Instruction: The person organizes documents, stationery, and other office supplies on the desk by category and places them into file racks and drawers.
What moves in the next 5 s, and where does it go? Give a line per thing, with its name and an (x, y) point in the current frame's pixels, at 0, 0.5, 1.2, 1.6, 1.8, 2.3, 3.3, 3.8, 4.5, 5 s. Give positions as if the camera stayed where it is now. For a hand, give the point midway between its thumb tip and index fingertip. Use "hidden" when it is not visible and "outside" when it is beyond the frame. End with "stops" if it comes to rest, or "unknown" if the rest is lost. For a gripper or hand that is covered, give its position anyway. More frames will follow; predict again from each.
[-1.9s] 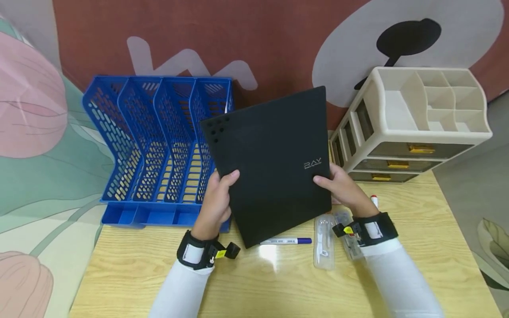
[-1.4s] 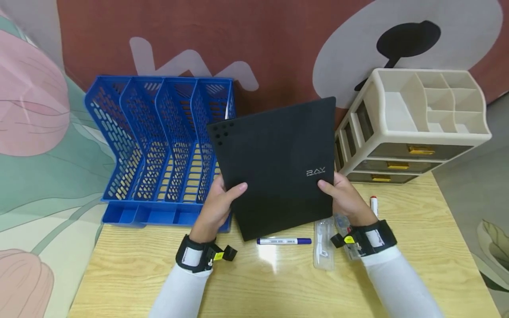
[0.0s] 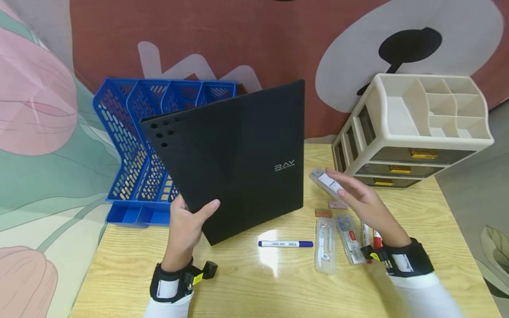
black folder: (237, 159) (189, 152) (154, 160) (132, 159) (120, 159) (105, 158) (109, 144) (115, 135) (137, 123) (147, 117)
left hand: (216, 192) (176, 195) (147, 197) (129, 199) (116, 200) (106, 200) (117, 190) (130, 182) (150, 168) (161, 158)
right hand: (336, 184) (338, 187) (345, 192) (347, 198) (348, 201) (350, 202) (360, 203) (360, 203) stops

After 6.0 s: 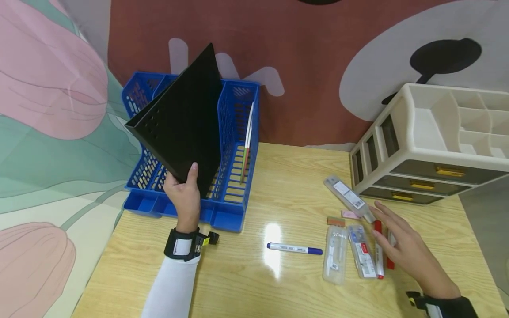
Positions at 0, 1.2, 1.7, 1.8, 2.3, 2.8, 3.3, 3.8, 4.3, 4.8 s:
black folder: (185, 122) (195, 129) (201, 132) (201, 131) (202, 135) stops
red-capped white marker: (391, 241) (391, 241) (391, 241) (391, 241) (391, 241) (391, 241) (391, 241) (391, 241) (390, 221) hidden
left hand: (194, 161) (206, 171) (209, 175) (210, 174) (211, 173) (197, 182) (213, 200) (269, 222) (310, 249) (327, 266)
right hand: (373, 221) (374, 224) (374, 225) (373, 225) (385, 228) (392, 226) (400, 226) (389, 231) (371, 231) (368, 223)

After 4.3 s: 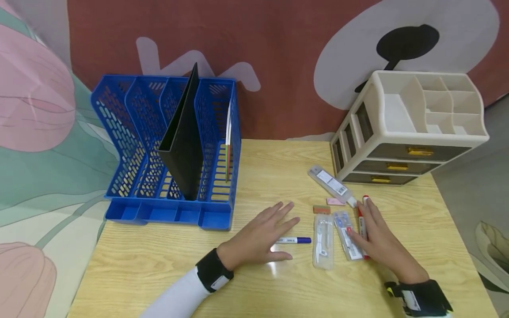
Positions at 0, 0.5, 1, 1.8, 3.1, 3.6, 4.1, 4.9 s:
blue-capped white marker: (286, 240) (286, 240) (264, 235) (263, 222) (257, 206) (262, 198) stops
red-capped white marker: (363, 230) (363, 230) (365, 251) (352, 246) (326, 219) stops
red-capped white marker: (367, 203) hidden hidden hidden (326, 191) (330, 198) stops
clear plastic case: (324, 241) (324, 241) (324, 241) (314, 235) (296, 212) stops
clear case with red label: (348, 236) (348, 236) (348, 235) (337, 230) (315, 212) stops
gray case with white label: (329, 182) (329, 182) (326, 181) (316, 178) (301, 163) stops
brown eraser: (321, 209) (321, 209) (321, 209) (317, 205) (298, 186) stops
pink eraser: (336, 201) (336, 201) (336, 201) (321, 197) (303, 181) stops
small white eraser: (352, 201) (352, 201) hidden hidden (317, 184) stops
left hand: (298, 239) (315, 254) (316, 250) (307, 239) (287, 207) (286, 197) (283, 201) (277, 221)
right hand: (354, 216) (351, 208) (338, 204) (328, 199) (319, 189) (356, 187) (421, 165) (429, 152)

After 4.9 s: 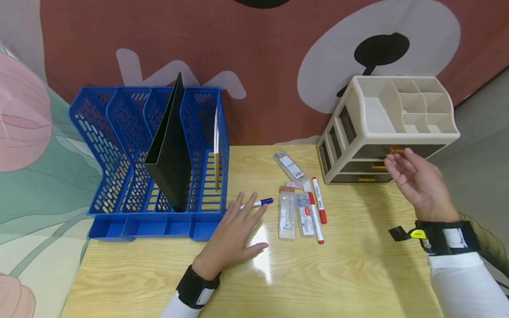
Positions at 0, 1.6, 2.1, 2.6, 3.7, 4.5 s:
blue-capped white marker: (251, 205) (251, 205) (251, 205) (251, 205) (259, 202) (271, 204)
translucent drawer with gold handle: (398, 151) hidden hidden (414, 173) stops
left hand: (269, 225) (265, 230) (260, 226) (259, 219) (250, 208) (261, 209)

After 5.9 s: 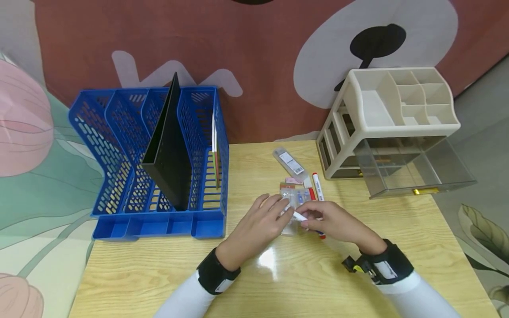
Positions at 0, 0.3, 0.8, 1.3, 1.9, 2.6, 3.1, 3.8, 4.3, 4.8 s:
blue-capped white marker: (301, 217) (309, 209) (358, 193) (410, 155) (409, 155) (394, 157) (380, 165) (367, 170) stops
left hand: (289, 212) (284, 205) (266, 205) (263, 217) (256, 228) (253, 237) (251, 238) (247, 237) (245, 236) (250, 231)
right hand: (300, 221) (312, 215) (359, 199) (417, 165) (418, 161) (399, 163) (381, 167) (372, 165) (381, 156) (373, 168)

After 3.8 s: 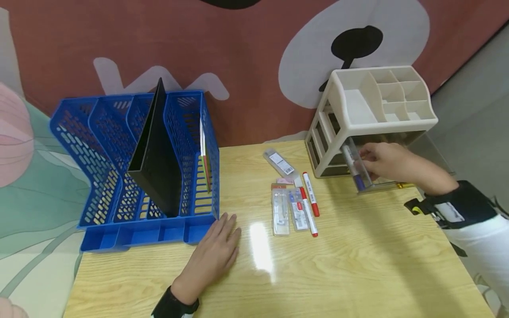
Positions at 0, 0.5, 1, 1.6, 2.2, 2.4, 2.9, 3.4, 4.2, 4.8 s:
red-capped white marker: (309, 211) (309, 211) (309, 211) (309, 211) (309, 211) (306, 210) (309, 208) (314, 205) (281, 201) (272, 210)
left hand: (240, 239) (239, 239) (243, 233) (253, 224) (253, 220) (253, 217) (251, 215) (251, 214) (259, 205) (260, 213)
right hand: (358, 162) (366, 152) (358, 164) (329, 192) (315, 212) (312, 218) (317, 215) (324, 213) (298, 207) (283, 209)

